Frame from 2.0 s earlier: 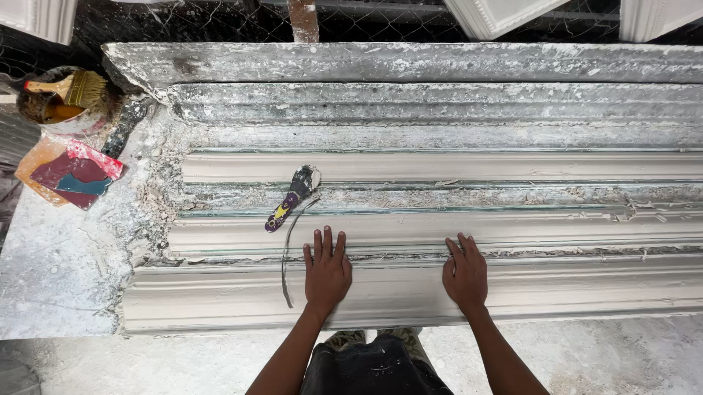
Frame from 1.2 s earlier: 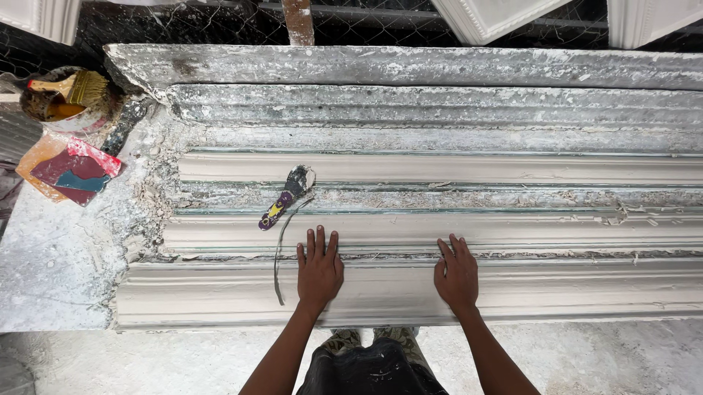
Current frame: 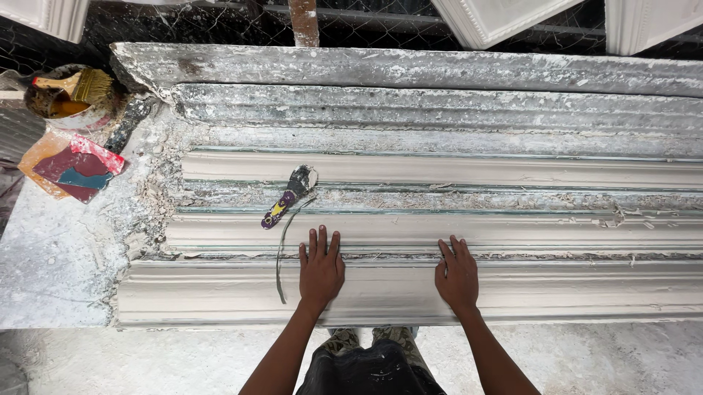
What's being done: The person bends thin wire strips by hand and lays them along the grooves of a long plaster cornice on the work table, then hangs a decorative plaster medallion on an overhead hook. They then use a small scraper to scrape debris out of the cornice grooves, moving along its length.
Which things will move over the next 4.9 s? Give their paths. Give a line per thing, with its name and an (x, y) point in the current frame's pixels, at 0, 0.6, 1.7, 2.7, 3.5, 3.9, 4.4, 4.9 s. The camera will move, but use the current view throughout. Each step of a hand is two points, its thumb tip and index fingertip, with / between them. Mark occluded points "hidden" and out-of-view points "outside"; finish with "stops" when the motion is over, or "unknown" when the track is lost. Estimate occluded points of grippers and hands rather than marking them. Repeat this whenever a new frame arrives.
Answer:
bunch of thin green strips: (280, 246) (291, 238) (457, 245) (465, 247) (476, 243) (469, 247) (497, 240) (508, 253)
thin green strip: hidden hidden hidden hidden hidden hidden (435, 233) (385, 224)
left hand: (341, 252)/(338, 226) (300, 248)/(293, 227) (438, 259)/(433, 261) (456, 261)/(446, 263) (464, 246)/(461, 244) (456, 244)/(452, 248) (418, 231)/(419, 235) (390, 213)/(370, 200)
right hand: (440, 256)/(438, 234) (440, 255)/(439, 232) (444, 250)/(438, 243) (453, 254)/(451, 257) (464, 246)/(459, 245) (457, 248)/(459, 246) (489, 257)/(500, 256) (505, 253)/(500, 252)

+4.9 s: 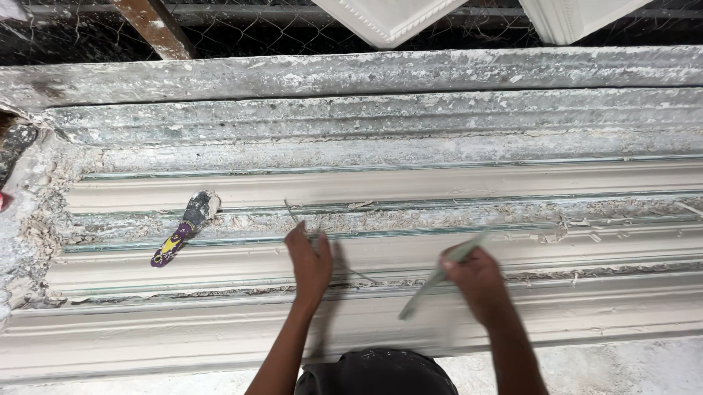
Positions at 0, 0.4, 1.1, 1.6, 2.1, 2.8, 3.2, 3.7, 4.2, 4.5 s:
bunch of thin green strips: (445, 271) (398, 276) (402, 270) (396, 272) (395, 267) (423, 263) (503, 276) (403, 270) (393, 271) (393, 274)
thin green strip: hidden hidden hidden hidden hidden (369, 252) (290, 237) (318, 250) stops
left hand: (322, 229)/(301, 216) (394, 266)/(396, 263) (393, 268)/(395, 264) (392, 268)/(394, 266) (393, 268)/(388, 263) (362, 251)/(365, 252) (296, 239)/(299, 244) (388, 270)/(393, 264) (389, 269)/(389, 274) (388, 267)/(388, 274)
right hand: (449, 267)/(445, 264) (395, 272)/(394, 267) (403, 274)/(400, 272) (398, 274)/(396, 274) (396, 268)/(395, 265) (430, 272)/(429, 275) (544, 259)/(539, 256) (403, 279)/(401, 278) stops

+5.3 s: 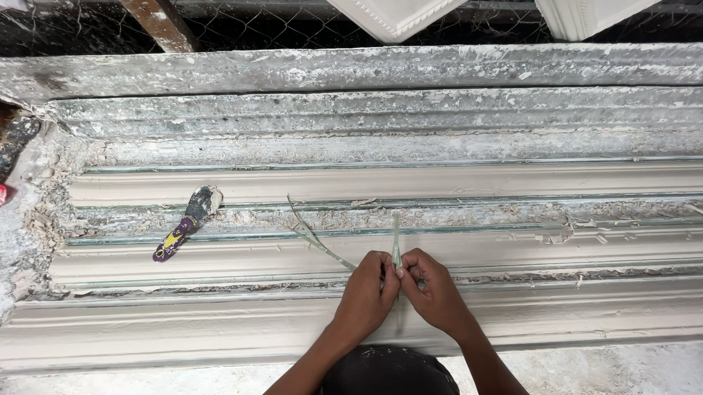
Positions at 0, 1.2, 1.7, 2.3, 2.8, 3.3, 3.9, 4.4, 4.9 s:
bunch of thin green strips: (397, 268) (402, 287) (405, 299) (401, 280) (397, 282) (421, 242) (414, 244) (412, 283) (411, 275)
left hand: (397, 270)/(389, 267) (393, 303)/(398, 295) (389, 266)/(400, 273) (400, 264)/(399, 259) (371, 283)/(385, 271) (387, 259)/(389, 259) (398, 281)/(398, 272) (416, 313)/(418, 316) (404, 279)/(408, 278)
right hand: (399, 273)/(398, 271) (419, 254)/(410, 247) (432, 241)/(415, 251) (416, 247)/(400, 254) (397, 284)/(388, 280) (394, 263)/(377, 252) (404, 253)/(393, 250) (418, 306)/(412, 312) (412, 275)/(415, 276)

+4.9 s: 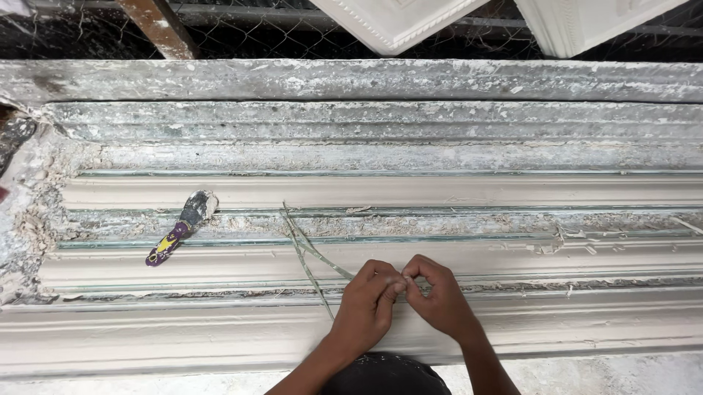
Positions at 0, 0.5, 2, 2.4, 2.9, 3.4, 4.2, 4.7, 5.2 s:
left hand: (398, 287)/(402, 285) (393, 273)/(394, 274) (397, 274)/(397, 276) (401, 274)/(402, 271) (405, 277)/(407, 267) (400, 279)/(409, 276) (389, 268)/(393, 278) (389, 291)/(390, 299) (398, 318)/(413, 320)
right hand: (406, 283)/(408, 284) (407, 284)/(418, 270) (404, 276)/(402, 269) (413, 271)/(411, 265) (417, 273)/(414, 266) (415, 276)/(413, 270) (408, 275)/(402, 284) (419, 269)/(405, 274) (420, 262)/(416, 266)

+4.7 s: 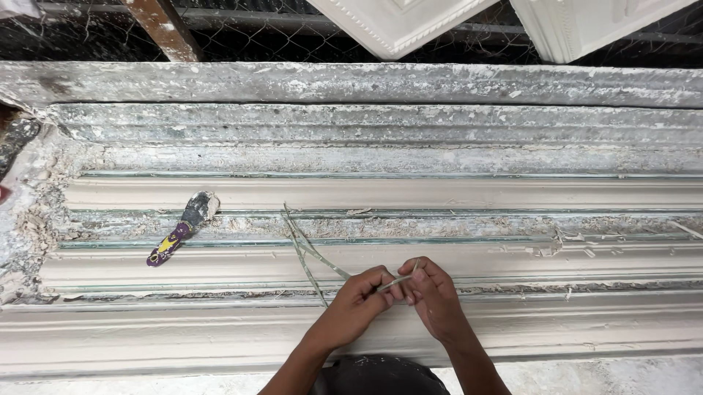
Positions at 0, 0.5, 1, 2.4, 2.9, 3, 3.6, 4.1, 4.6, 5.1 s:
bunch of thin green strips: (395, 282) (407, 298) (370, 276) (335, 311) (345, 301) (352, 303) (341, 285) (340, 295) (322, 295) (307, 288)
left hand: (389, 293)/(390, 300) (398, 319)/(413, 321) (355, 267)/(364, 267) (338, 301)/(345, 300) (336, 302)/(352, 314) (347, 313)/(359, 326) (326, 284)/(341, 279) (343, 291)/(338, 292) (317, 291)/(316, 289) (317, 277)/(311, 278)
right hand: (419, 272)/(405, 276) (419, 264)/(416, 268) (408, 270)/(412, 273) (378, 290)/(377, 291) (385, 271)/(386, 274) (384, 275)/(384, 279) (390, 269)/(392, 273) (371, 289)/(376, 290) (362, 280)/(365, 286) (332, 319)/(340, 318)

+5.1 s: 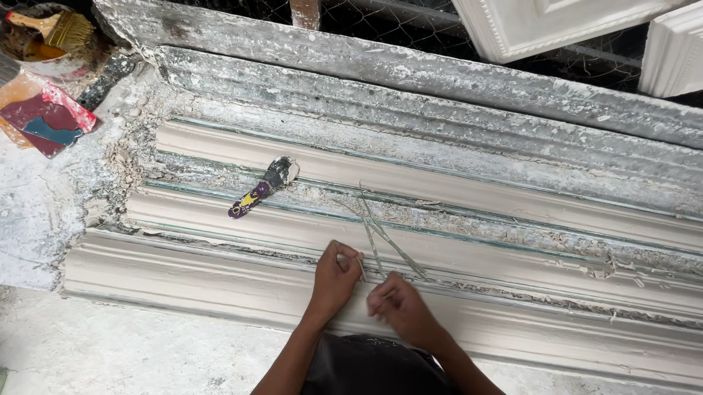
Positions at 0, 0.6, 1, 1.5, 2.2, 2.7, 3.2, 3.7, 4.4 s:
bunch of thin green strips: (360, 267) (332, 268) (307, 238) stops
thin green strip: (376, 253) (376, 253) (370, 272) (386, 279) (398, 265) (404, 272) (398, 301) (429, 257) (413, 245)
left hand: (363, 259)/(358, 258) (335, 268)/(339, 266) (319, 259)/(314, 248) (343, 239)/(363, 239) (394, 276)/(399, 293) (398, 282)/(399, 298) (371, 298)/(381, 290) (380, 261)/(384, 260) (393, 283)/(388, 279)
right hand: (376, 300)/(382, 300) (400, 265)/(388, 263) (389, 285)/(371, 279) (407, 273)/(395, 281) (413, 251)/(390, 253) (408, 256)/(391, 258) (389, 296)/(383, 304) (383, 275)/(372, 264) (400, 262)/(389, 265)

